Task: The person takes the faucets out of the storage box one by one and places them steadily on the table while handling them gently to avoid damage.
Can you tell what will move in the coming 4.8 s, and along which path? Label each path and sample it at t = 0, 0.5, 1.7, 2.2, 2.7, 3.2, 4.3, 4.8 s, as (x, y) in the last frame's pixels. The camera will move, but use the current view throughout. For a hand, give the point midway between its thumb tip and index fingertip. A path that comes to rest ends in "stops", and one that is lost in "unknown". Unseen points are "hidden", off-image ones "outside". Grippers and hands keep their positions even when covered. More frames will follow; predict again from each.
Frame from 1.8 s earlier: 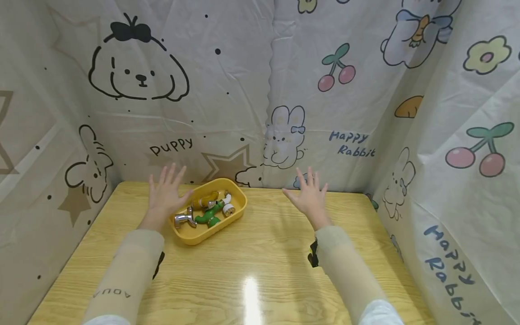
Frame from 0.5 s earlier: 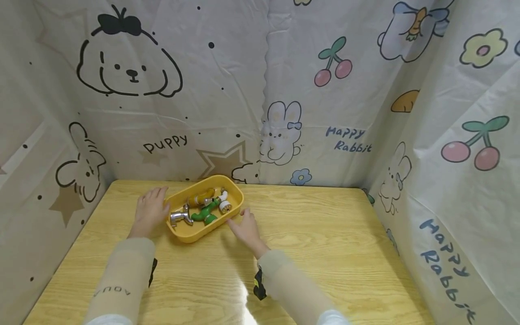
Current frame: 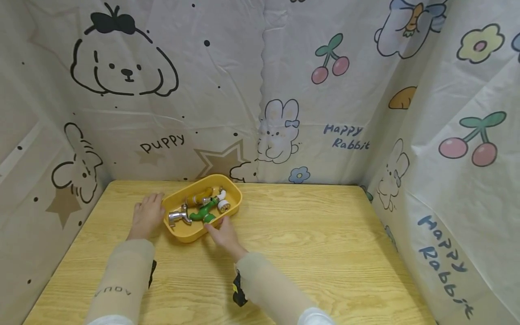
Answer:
yellow plastic storage box: (202, 209) (202, 208) (199, 212) (196, 214) (193, 217) (189, 221) (186, 228) (187, 231)
yellow faucet: (199, 199) (199, 198) (195, 202) (192, 204) (189, 208) (184, 213) (179, 222) (180, 225)
green faucet: (204, 212) (204, 212) (204, 215) (202, 217) (200, 220) (198, 223) (196, 232) (197, 234)
left hand: (163, 198) (165, 200) (163, 207) (160, 213) (157, 219) (155, 226) (153, 242) (155, 246)
right hand: (209, 218) (207, 217) (207, 222) (207, 222) (206, 224) (206, 225) (209, 229) (210, 232)

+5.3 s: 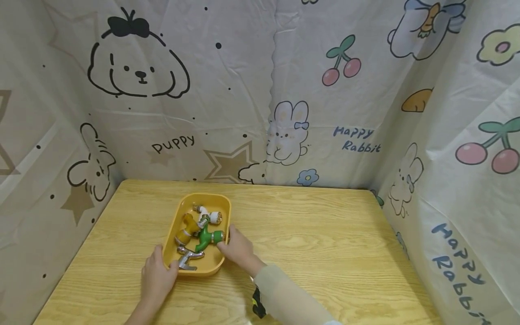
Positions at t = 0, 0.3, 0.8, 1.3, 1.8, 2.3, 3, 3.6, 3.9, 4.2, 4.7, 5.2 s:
left hand: (166, 250) (167, 251) (169, 251) (169, 241) (172, 234) stops
right hand: (219, 234) (221, 234) (221, 237) (221, 237) (221, 238) (221, 238) (224, 233) (212, 222) (202, 224) (193, 228) (189, 232) (189, 235)

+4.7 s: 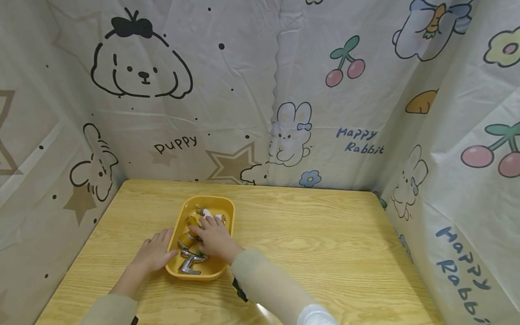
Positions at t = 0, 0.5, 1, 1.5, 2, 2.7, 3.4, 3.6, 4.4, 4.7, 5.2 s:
yellow faucet: (192, 232) (193, 232) (194, 233) (196, 233) (199, 234) (200, 236) (203, 235) (206, 227) (236, 204) (247, 206) (255, 211)
right hand: (190, 233) (191, 236) (190, 236) (192, 237) (196, 238) (197, 239) (198, 236) (201, 230) (228, 206) (239, 207) (246, 212)

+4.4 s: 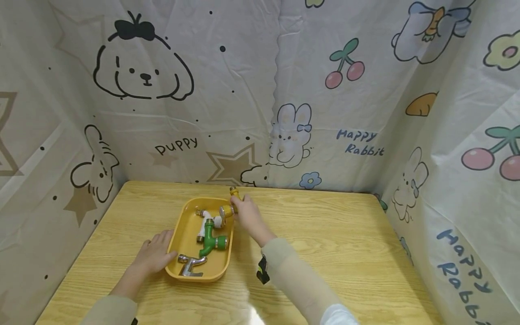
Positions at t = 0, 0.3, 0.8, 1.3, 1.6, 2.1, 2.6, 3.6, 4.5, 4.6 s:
yellow faucet: (236, 206) (247, 207) (255, 212) (258, 217) (260, 219) (261, 221) stops
right hand: (228, 207) (239, 209) (246, 214) (250, 216) (252, 220) (253, 222) (253, 223) (253, 222) (234, 206) (230, 208)

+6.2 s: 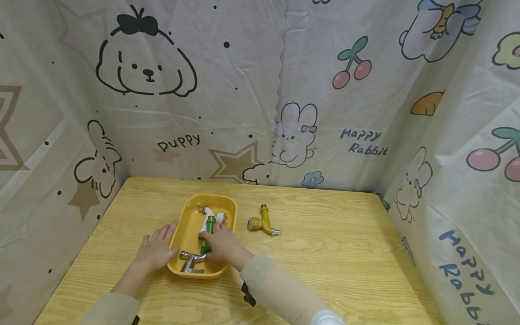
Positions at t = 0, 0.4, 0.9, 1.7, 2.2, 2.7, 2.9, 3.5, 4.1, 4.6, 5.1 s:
green faucet: (210, 238) (210, 238) (209, 238) (209, 238) (209, 237) (208, 235) (208, 233) (209, 226) (217, 213) (233, 206) (250, 200)
right hand: (199, 241) (200, 242) (201, 244) (201, 241) (202, 240) (200, 238) (201, 236) (203, 228) (210, 216) (225, 208) (242, 203)

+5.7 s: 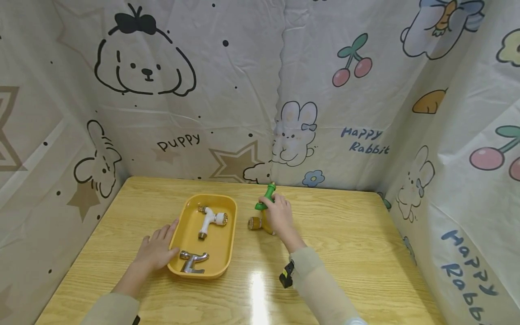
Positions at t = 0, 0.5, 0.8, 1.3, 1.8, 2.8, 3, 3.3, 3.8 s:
green faucet: (267, 200) (280, 202) (288, 206) (295, 212) (297, 218) stops
right hand: (258, 202) (270, 205) (277, 208) (283, 215) (285, 219) stops

